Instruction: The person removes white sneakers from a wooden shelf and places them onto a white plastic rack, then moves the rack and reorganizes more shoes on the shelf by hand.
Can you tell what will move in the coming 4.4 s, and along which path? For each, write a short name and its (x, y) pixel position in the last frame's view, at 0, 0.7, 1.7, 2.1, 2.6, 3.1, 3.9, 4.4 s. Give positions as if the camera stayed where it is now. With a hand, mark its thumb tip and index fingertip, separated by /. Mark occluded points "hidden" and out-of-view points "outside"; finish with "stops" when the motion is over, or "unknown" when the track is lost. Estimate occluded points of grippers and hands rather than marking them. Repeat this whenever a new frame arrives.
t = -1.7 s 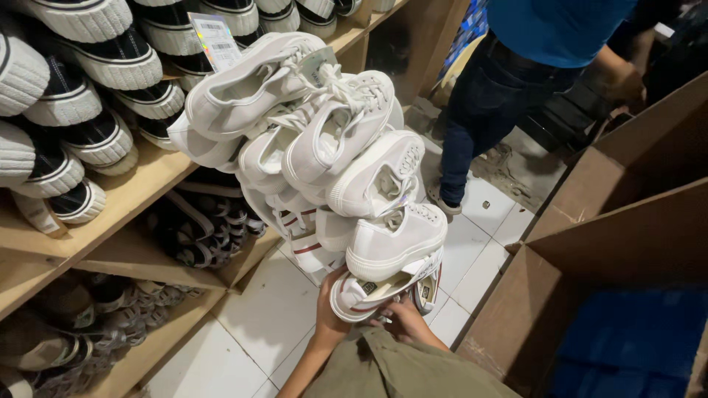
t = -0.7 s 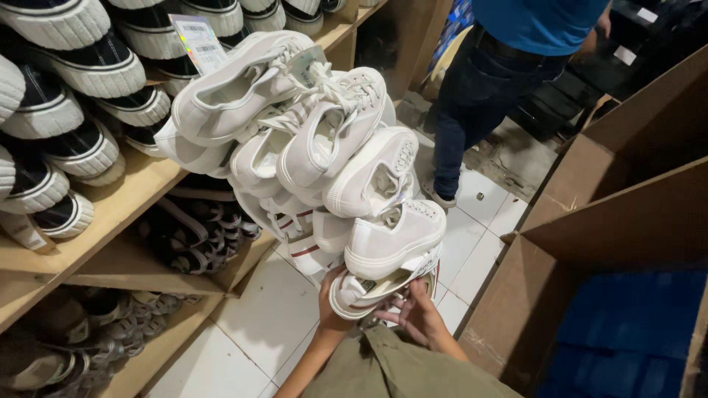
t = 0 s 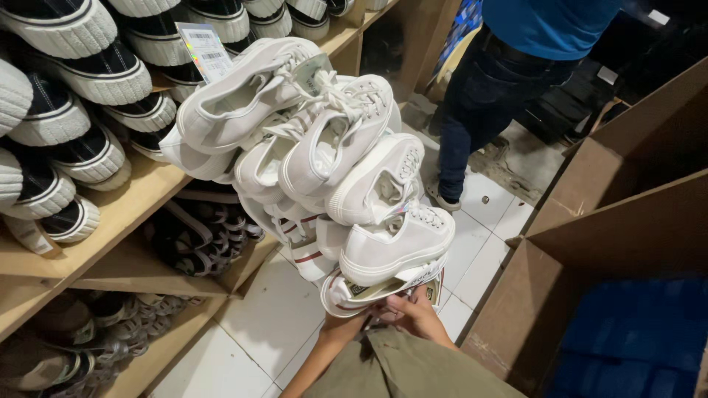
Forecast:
pale grey-white sneaker with holographic tag: (397, 243) (397, 243) (397, 243) (397, 243) (410, 236) (408, 228) (402, 250) (404, 254)
pale grey-white sneaker: (376, 180) (376, 180) (376, 180) (376, 180) (381, 175) (380, 168) (368, 187) (360, 192)
left hand: (383, 297)/(367, 266) (364, 292)/(354, 273) (344, 293)/(350, 304) (373, 343)/(352, 279) (363, 257)/(397, 220) (352, 256)/(382, 228) (335, 286)/(353, 250) (354, 307)/(379, 263)
right hand: (389, 305)/(407, 267) (407, 313)/(417, 262) (412, 307)/(416, 265) (412, 305)/(417, 264) (408, 296)/(433, 250) (407, 287)/(438, 249) (413, 285)/(434, 249) (416, 288)/(434, 253)

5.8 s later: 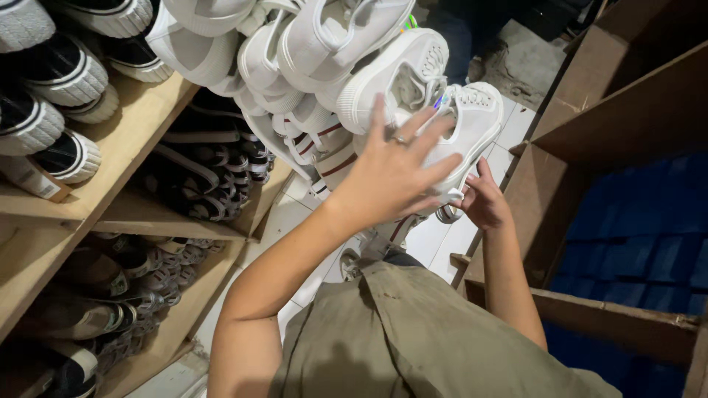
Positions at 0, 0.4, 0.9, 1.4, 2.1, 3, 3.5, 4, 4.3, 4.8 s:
pale grey-white sneaker with holographic tag: (461, 135) (461, 130) (434, 145) (420, 155) (418, 157) (420, 156) (429, 152) (434, 151) (431, 152) (436, 99)
white sneaker with red stripes: hidden hidden (459, 190) (459, 190) (459, 190) (459, 190) (459, 190) (459, 190) (467, 182) (453, 169)
left hand: (431, 206)/(459, 168) (450, 212)/(468, 182) (455, 219)/(469, 184) (460, 208)/(477, 162) (463, 210)/(477, 161) (466, 208)/(474, 161) (480, 208)/(486, 156) (485, 194)/(478, 149) (476, 203)/(432, 154) (483, 184)/(456, 125)
right hand: (467, 183)/(469, 156) (466, 183)/(470, 155) (473, 192)/(483, 186) (465, 192)/(462, 175) (461, 205)/(458, 177) (467, 191)/(460, 169) (474, 178)/(469, 163) (484, 170)/(481, 129) (459, 203)/(472, 147) (450, 204)/(480, 137)

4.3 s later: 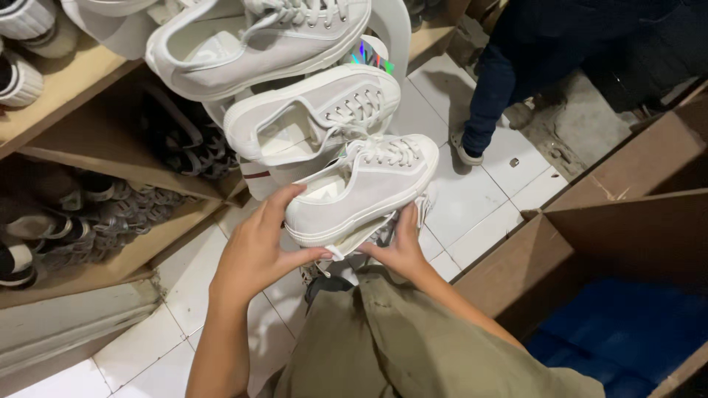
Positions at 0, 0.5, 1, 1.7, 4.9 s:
pale grey-white sneaker with holographic tag: (363, 188) (353, 141) (298, 72) (312, 98) outside
pale grey-white sneaker: (313, 113) (313, 113) (313, 113) hidden outside
white sneaker with red stripes: (367, 233) (358, 215) (354, 192) (350, 188) (348, 192)
left hand: (329, 261)/(303, 195) (301, 249)/(246, 183) (262, 162)/(203, 61) (256, 156)/(237, 75) outside
right hand: (358, 250)/(398, 199) (349, 247)/(411, 192) (347, 244)/(403, 191) (335, 233)/(398, 181) (339, 234)/(398, 198)

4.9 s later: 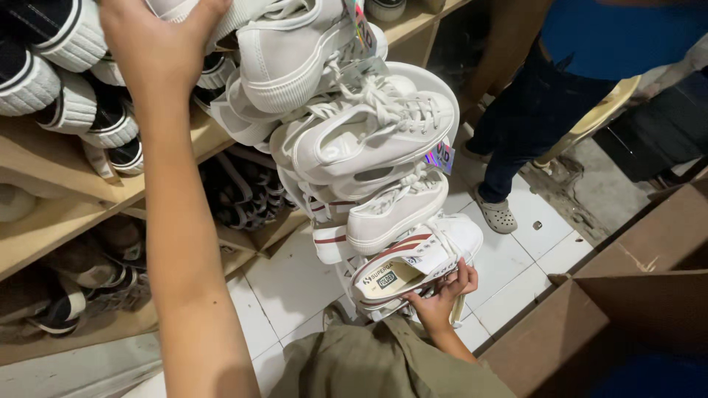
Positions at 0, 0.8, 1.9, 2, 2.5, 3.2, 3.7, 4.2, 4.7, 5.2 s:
white sneaker with red stripes: (418, 260) (416, 261) (421, 251) (423, 250) (451, 213) (418, 209) (414, 216) (417, 220) (422, 242) (424, 252)
left hand: outside (369, 294)/(363, 256) (398, 275)/(377, 260) (409, 271)/(389, 254) (459, 216)/(431, 199) (400, 229)/(392, 223) (396, 229)/(413, 226) (397, 253)/(411, 217) (404, 262)/(420, 259) (411, 296)/(418, 293)
right hand: (405, 299)/(463, 267) (404, 304)/(465, 270) (417, 288)/(432, 289) (417, 289)/(431, 290) (416, 286)/(428, 279) (414, 282)/(427, 277) (416, 283)/(428, 278) (413, 290)/(424, 279) (416, 296)/(429, 277) (421, 296)/(435, 279)

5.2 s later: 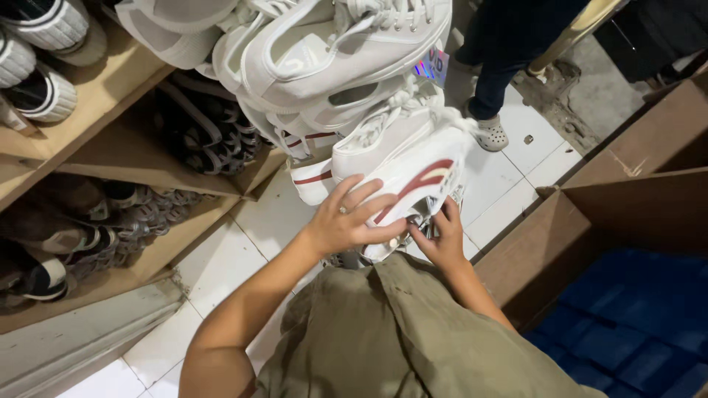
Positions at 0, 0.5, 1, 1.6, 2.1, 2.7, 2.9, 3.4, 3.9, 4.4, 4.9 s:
white sneaker with red stripes: (412, 182) (406, 183) (405, 184) (401, 168) (401, 168) (401, 168) (401, 168) (401, 168) hidden hidden hidden
left hand: (400, 232)/(407, 229) (382, 232)/(391, 207) (369, 234)/(351, 201) (333, 263)/(313, 255) (330, 324)/(327, 322) (217, 379)/(218, 368) (198, 391)/(194, 376) (100, 333)/(100, 316) outside outside outside
right hand: (411, 228)/(424, 209) (409, 228)/(426, 206) (416, 227)/(434, 208) (469, 229)/(481, 216) (471, 259)/(474, 255) (352, 314)/(359, 311) (333, 312)/(337, 309) (275, 282)/(284, 277) outside outside outside

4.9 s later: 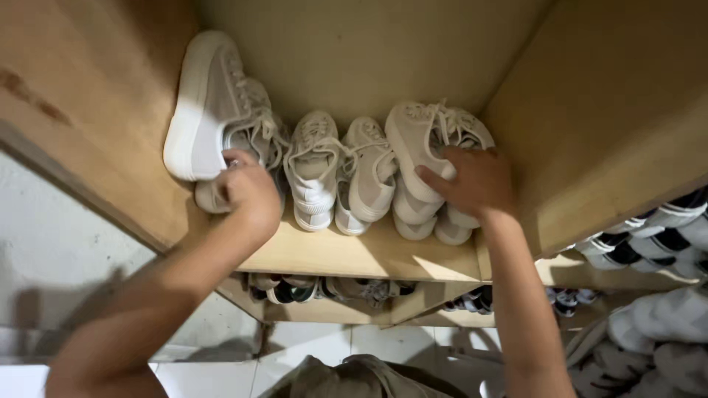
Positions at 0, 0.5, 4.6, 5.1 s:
pair of pale grey-white sneakers: (437, 146) (438, 151) outside outside
left hand: (251, 182)/(234, 165) (248, 188)/(240, 186) unknown
right hand: (419, 174)/(452, 179) (424, 175)/(455, 186) outside outside

